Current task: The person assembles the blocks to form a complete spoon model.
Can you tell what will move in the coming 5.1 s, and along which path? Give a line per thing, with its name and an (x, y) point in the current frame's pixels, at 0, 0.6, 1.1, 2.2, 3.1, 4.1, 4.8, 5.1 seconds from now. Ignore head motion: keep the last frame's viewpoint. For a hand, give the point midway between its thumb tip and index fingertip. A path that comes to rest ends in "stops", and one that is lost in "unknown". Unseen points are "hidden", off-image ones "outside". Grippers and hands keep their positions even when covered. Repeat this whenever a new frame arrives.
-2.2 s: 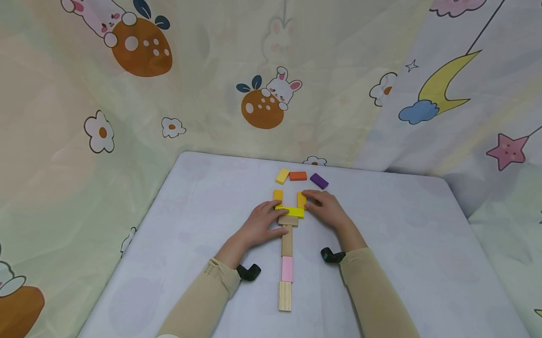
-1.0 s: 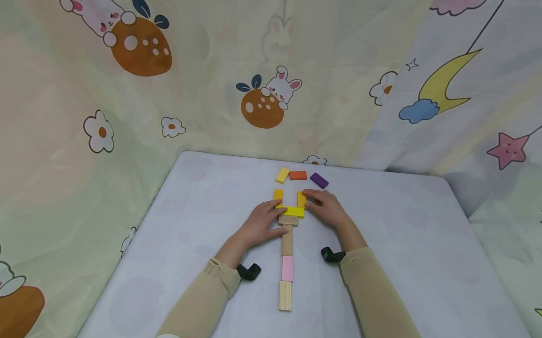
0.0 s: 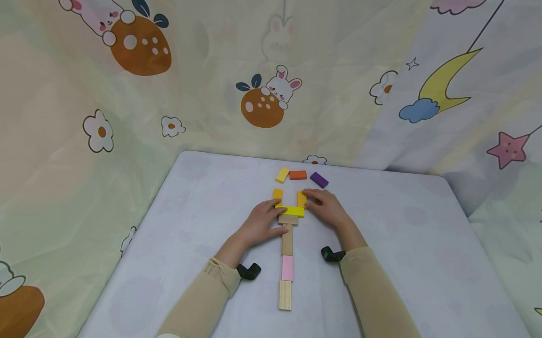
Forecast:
purple block: (319, 179) (319, 179) (319, 179) (321, 181) (309, 186) (289, 199) stops

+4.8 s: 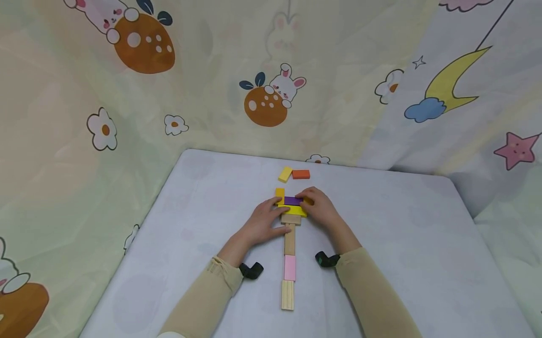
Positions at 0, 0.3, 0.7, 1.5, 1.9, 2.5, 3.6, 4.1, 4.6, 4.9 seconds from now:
right hand: (300, 200) (300, 201) (305, 196) (306, 198) (309, 195) (316, 179) (309, 176) stops

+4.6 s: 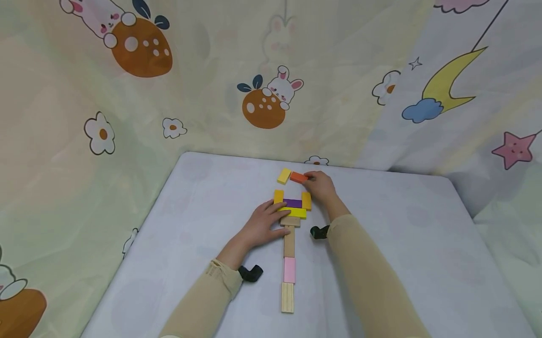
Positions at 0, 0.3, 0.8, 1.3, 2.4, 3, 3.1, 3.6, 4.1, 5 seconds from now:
red-orange block: (299, 177) (299, 179) (294, 187) (293, 193) stops
right hand: (306, 179) (307, 179) (301, 187) (300, 193) (300, 194) (301, 179) (300, 177) (289, 173) (292, 175) (292, 177)

